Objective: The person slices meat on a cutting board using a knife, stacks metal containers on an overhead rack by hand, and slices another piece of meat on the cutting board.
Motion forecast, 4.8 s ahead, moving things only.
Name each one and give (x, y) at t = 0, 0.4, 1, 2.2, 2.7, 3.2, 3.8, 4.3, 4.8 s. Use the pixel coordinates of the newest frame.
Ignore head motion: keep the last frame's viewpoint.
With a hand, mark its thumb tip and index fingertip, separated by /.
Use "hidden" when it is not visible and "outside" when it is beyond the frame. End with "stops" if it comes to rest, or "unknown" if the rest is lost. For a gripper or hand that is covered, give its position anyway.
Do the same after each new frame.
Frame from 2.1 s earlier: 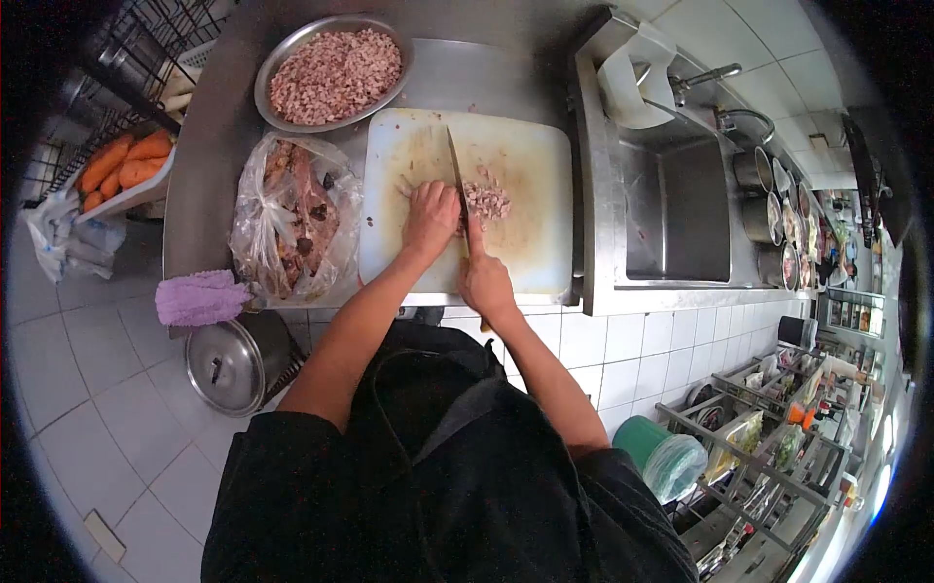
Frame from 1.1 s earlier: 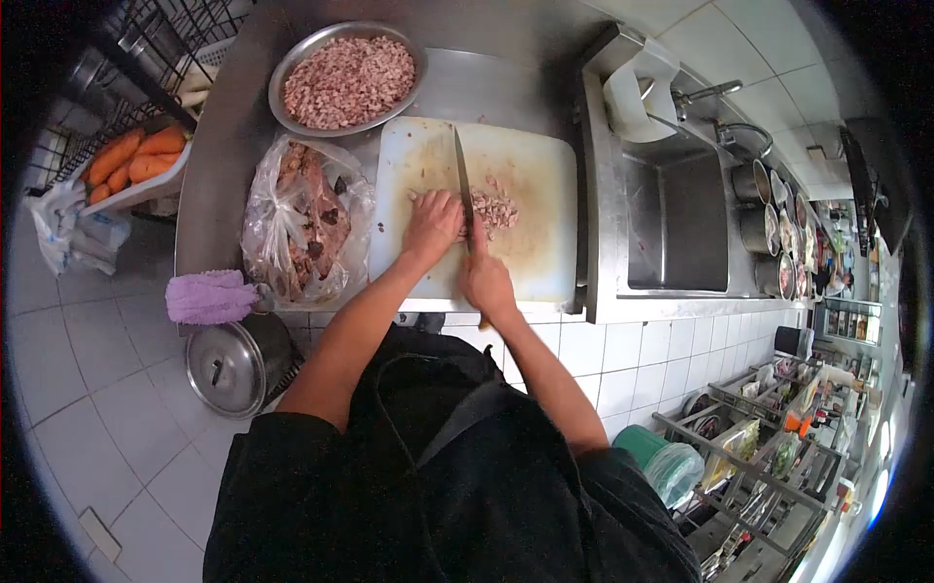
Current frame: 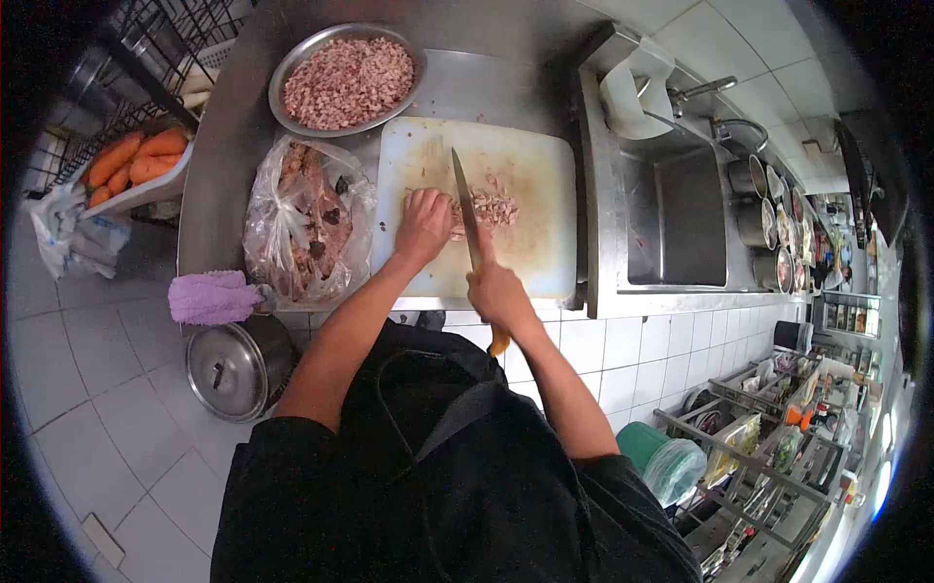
yellow-handled kitchen knife: (471, 230) (462, 199) (457, 216) (454, 211) (451, 203) (446, 202) (434, 197) (430, 190) (427, 189)
left hand: (449, 209)/(447, 201) (450, 217)/(450, 209) (448, 211)/(448, 205) (434, 218)/(434, 210) (430, 221)/(430, 213) (420, 222)/(422, 211) (415, 229)/(423, 213) (408, 229)/(413, 216) (403, 233)/(410, 216)
right hand: (474, 276)/(490, 227) (459, 248)/(479, 203) (458, 275)/(474, 226) (454, 258)/(471, 203) (449, 250)/(468, 198) (444, 245)/(465, 196) (427, 247)/(450, 199) (422, 240)/(445, 191) (416, 232)/(444, 188)

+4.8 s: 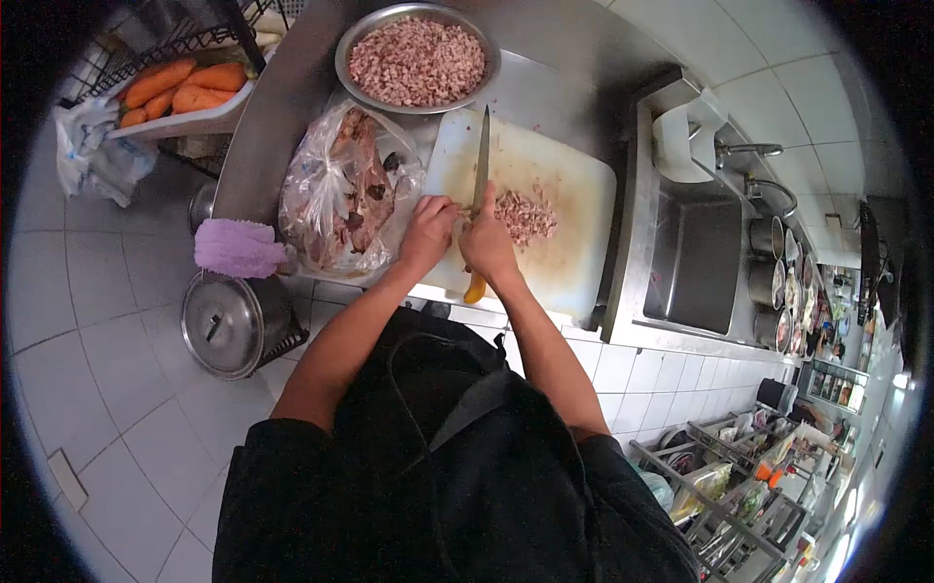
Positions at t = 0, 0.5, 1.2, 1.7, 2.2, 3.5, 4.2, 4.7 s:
yellow-handled kitchen knife: (480, 187) (472, 186) (574, 236) (526, 271) (499, 147) (555, 287) (584, 256) (540, 285)
pile of diced meat: (524, 217) (524, 217) (521, 217) (520, 212) (479, 66) (509, 231) (522, 243) (522, 245)
left hand: (447, 224)/(458, 208) (447, 215)/(454, 207) (519, 226)/(499, 190) (539, 208)/(531, 191) (498, 50)/(490, 45) (516, 228)/(518, 206) (504, 225)/(504, 210) (488, 161)/(483, 136)
right hand: (462, 226)/(496, 189) (452, 225)/(490, 187) (560, 286)/(577, 257) (515, 314)/(527, 282) (491, 189)/(502, 149) (552, 341)/(564, 316) (575, 302)/(591, 276) (554, 345)/(562, 315)

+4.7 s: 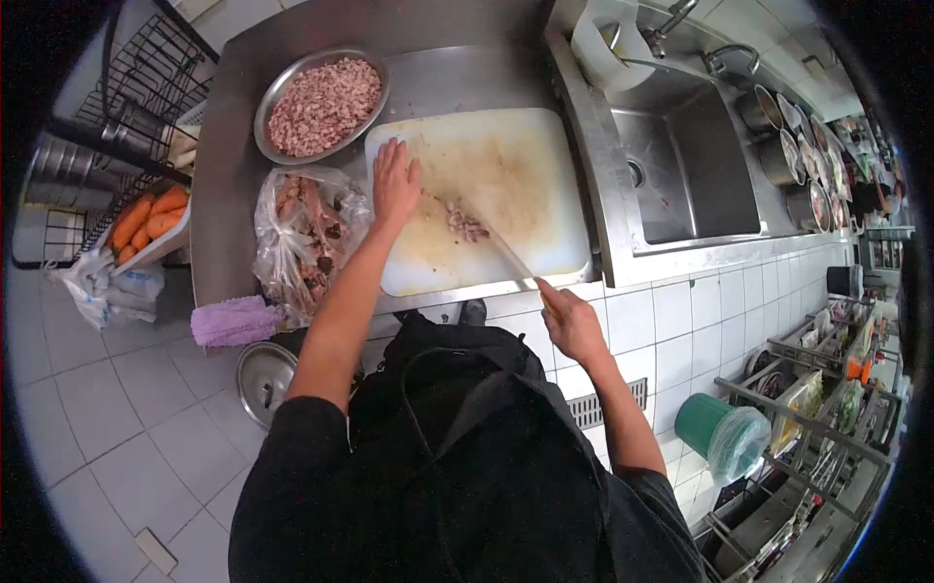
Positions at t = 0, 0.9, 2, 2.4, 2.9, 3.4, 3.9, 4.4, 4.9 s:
yellow-handled kitchen knife: (508, 255) (481, 271) (534, 269) (521, 250) (520, 243) (532, 253) (516, 243) (522, 248) (498, 239)
long piece of cooked meat: (318, 219) (318, 219) (318, 219) (318, 219) (318, 219) (327, 228) (330, 229) (320, 222) (267, 207)
left hand: (415, 161)/(402, 142) (450, 205)/(440, 176) (416, 183)/(420, 181) (290, 123)/(294, 107) (323, 193)/(305, 193) (329, 186)/(312, 180) (343, 206)/(321, 196) (318, 190)/(312, 185) (257, 190)/(228, 191)
right hand: (547, 310)/(541, 277) (492, 311)/(495, 276) (541, 320)/(542, 290) (532, 299)/(534, 269) (531, 297)/(533, 265) (537, 310)/(543, 277) (526, 298)/(528, 264) (530, 303)/(536, 271) (516, 293)/(516, 257)

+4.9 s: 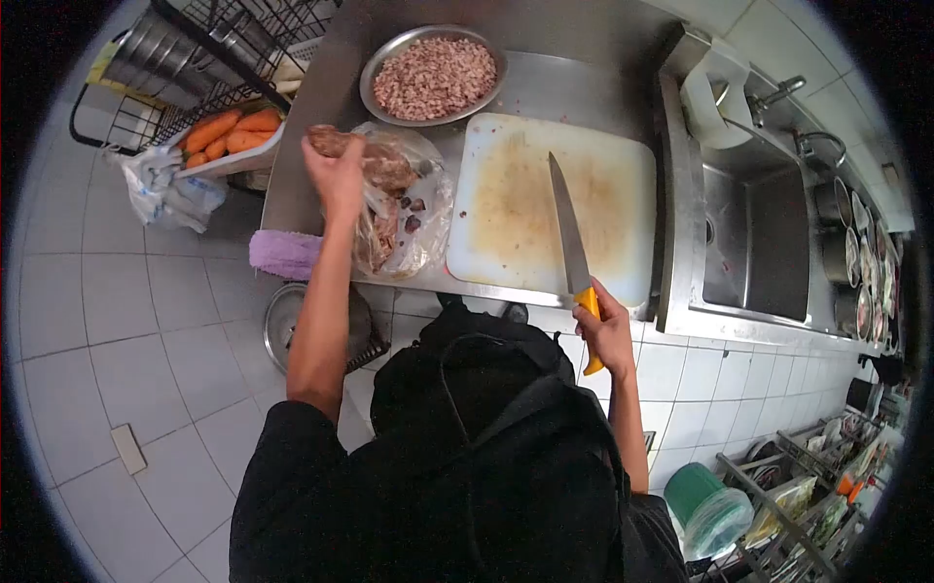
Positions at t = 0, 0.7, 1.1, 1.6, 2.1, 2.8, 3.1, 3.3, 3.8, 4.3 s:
yellow-handled kitchen knife: (574, 254) (611, 291) (608, 288) (611, 288) (614, 312) (618, 288) (599, 245) (617, 245) (607, 290) (595, 261)
long piece of cooked meat: (368, 154) (604, 160) (529, 211) (530, 210) (531, 213) (521, 212) (519, 212) (522, 214) stops
left hand: (359, 135)/(328, 127) (582, 133)/(567, 102) (494, 211)/(488, 177) (537, 232)/(538, 189) (569, 250)/(581, 223) (572, 250)/(579, 227) (573, 251)/(579, 226) (575, 250)/(580, 224) (584, 231)/(581, 207) (579, 235)/(579, 209)
right hand: (576, 310)/(585, 276) (608, 339)/(619, 318) (600, 339)/(613, 324) (606, 336)/(614, 330) (615, 359)/(620, 353) (625, 337)/(633, 332) (609, 285)/(616, 286) (616, 282)/(624, 282) (601, 341)/(611, 341) (588, 306)/(594, 304)

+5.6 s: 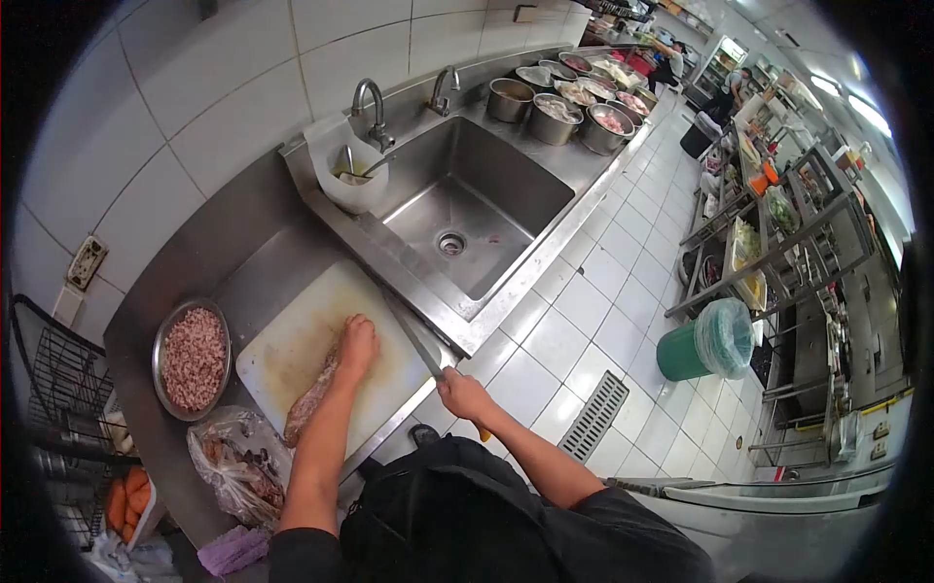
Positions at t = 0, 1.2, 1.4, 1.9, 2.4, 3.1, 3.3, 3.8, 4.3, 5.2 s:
yellow-handled kitchen knife: (422, 350) (428, 366) (435, 374) (410, 389) (381, 397) (333, 366) (336, 366) (417, 406) (450, 379) (416, 383)
long piece of cooked meat: (315, 394) (316, 399) (320, 392) (327, 367) (330, 368) (324, 371) (325, 369) (310, 378) (311, 392) (311, 392)
short chunk of cooked meat: hidden hidden hidden hidden hidden hidden hidden (341, 343) (356, 330) (357, 350)
left hand: (371, 337)/(371, 334) (321, 442)/(299, 423) (321, 426)/(298, 405) (321, 386)/(307, 376) (317, 370)/(310, 371) (316, 370)/(308, 369) (318, 369)/(311, 370) (286, 362)/(280, 357) (355, 339)/(345, 321) (342, 340)/(336, 329)
right hand: (440, 384)/(446, 380) (443, 392)/(449, 381) (454, 398)/(456, 387) (447, 413)/(448, 401) (416, 420)/(423, 411) (358, 386)/(360, 377) (361, 387)/(363, 377) (456, 424)/(459, 417) (474, 407)/(483, 406) (444, 407)/(451, 403)

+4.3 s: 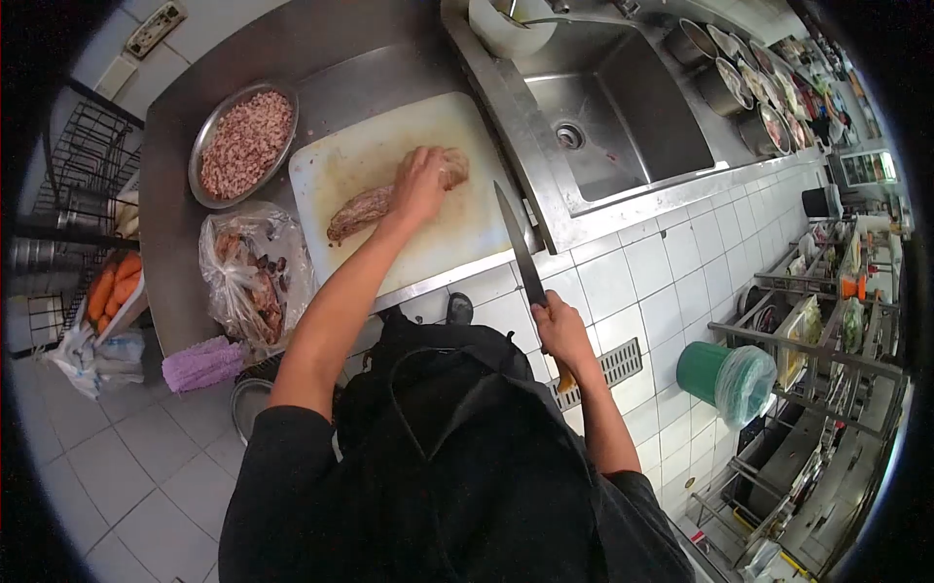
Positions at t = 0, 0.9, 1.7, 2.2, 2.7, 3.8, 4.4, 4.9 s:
yellow-handled kitchen knife: (525, 267) (490, 253) (470, 227) (465, 223) (461, 216) (470, 237) (467, 207) (475, 242)
short chunk of cooked meat: (448, 168) (440, 189) stops
left hand: (442, 177)/(440, 153) (429, 171)/(427, 158) (432, 165)/(425, 156) (432, 166)/(426, 157) (432, 166)/(424, 156) (434, 166)/(427, 157) (423, 162)/(418, 157) (427, 162)/(420, 156)
right hand: (535, 308)/(544, 312) (507, 293)/(516, 292) (490, 275)/(492, 269) (481, 272)/(484, 263) (475, 262)/(479, 255) (486, 280)/(486, 272) (483, 255)/(487, 248) (497, 300)/(502, 290)

